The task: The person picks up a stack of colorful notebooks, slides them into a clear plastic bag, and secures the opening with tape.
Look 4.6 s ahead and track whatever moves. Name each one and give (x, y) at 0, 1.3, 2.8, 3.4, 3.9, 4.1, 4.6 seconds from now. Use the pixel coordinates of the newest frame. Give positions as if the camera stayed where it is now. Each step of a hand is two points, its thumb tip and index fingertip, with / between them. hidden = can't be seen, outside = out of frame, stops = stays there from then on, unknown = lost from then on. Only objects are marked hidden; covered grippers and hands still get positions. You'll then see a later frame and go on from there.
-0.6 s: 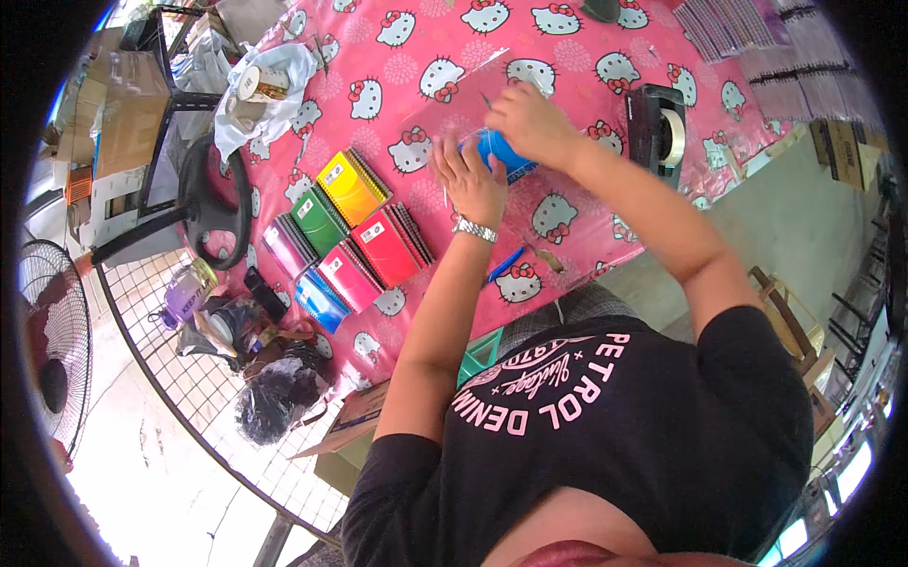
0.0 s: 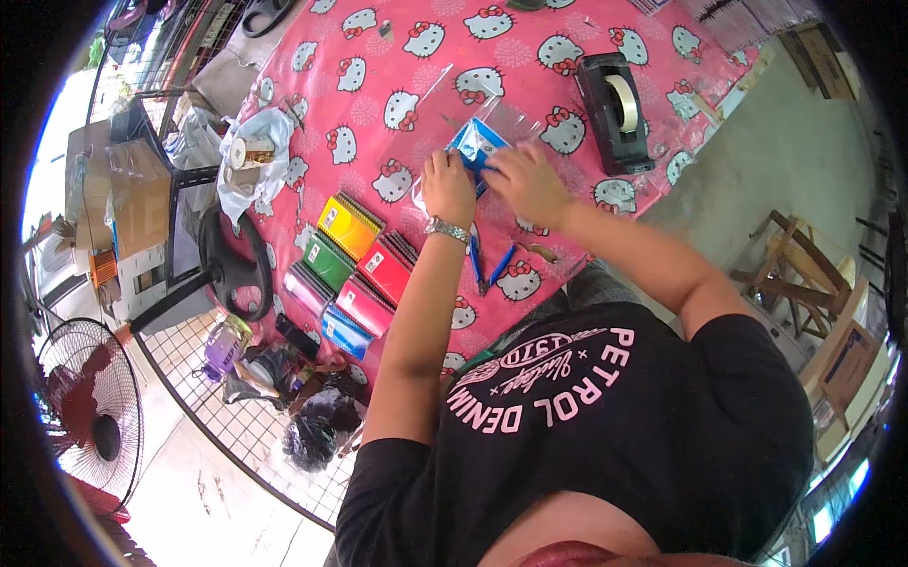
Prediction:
stack of small spiral notebooks with blue cover: (475, 153) (469, 148) (465, 163) (474, 162) (474, 188) stops
clear plastic bag: (480, 145) (481, 135) (464, 156) (470, 161) (476, 187) stops
left hand: (465, 170)/(455, 155) (456, 168)/(459, 166) (481, 188)/(474, 170) (500, 179)/(483, 156) (448, 202)/(446, 172) (454, 183)/(457, 165) (468, 220)/(469, 200)
right hand: (496, 193)/(485, 173) (474, 220)/(460, 173) (473, 168)/(477, 156) (448, 150)/(464, 133) (505, 174)/(490, 163) (485, 169)/(471, 157) (491, 211)/(492, 195)

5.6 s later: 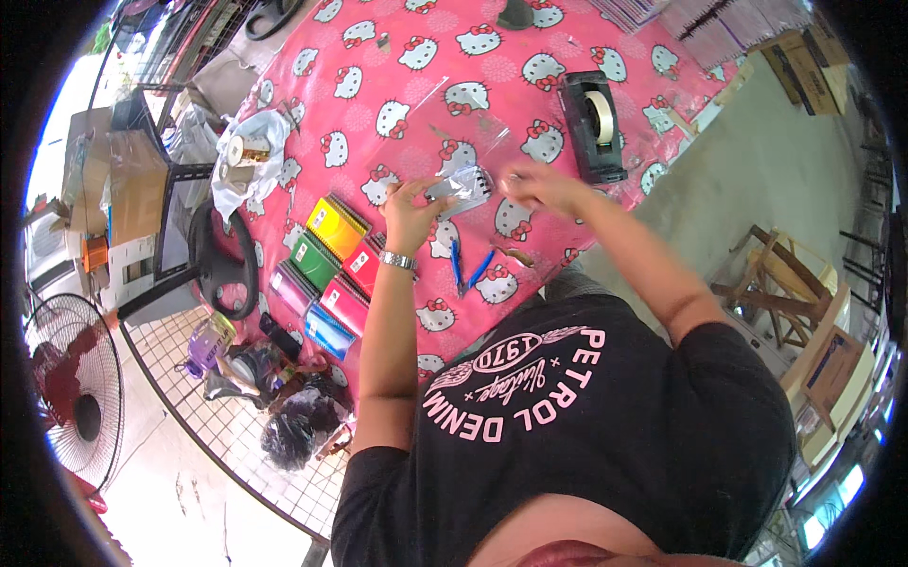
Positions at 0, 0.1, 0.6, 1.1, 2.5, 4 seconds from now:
stack of small spiral notebooks with blue cover: (460, 190) (460, 196) (442, 217) (444, 210) (445, 214) (442, 204)
clear plastic bag: (460, 187) (458, 194) (441, 218) (443, 209) (443, 207) (443, 201)
left hand: (449, 205)/(433, 183) (448, 205)/(430, 179) (446, 236)/(449, 235) (444, 224)/(418, 194) (424, 212)/(423, 199) (425, 206)/(422, 192)
right hand: (504, 195)/(511, 195) (451, 188)/(465, 175) (448, 219)/(411, 190) (461, 211)/(444, 165) (454, 202)/(444, 192) (529, 202)/(535, 206)

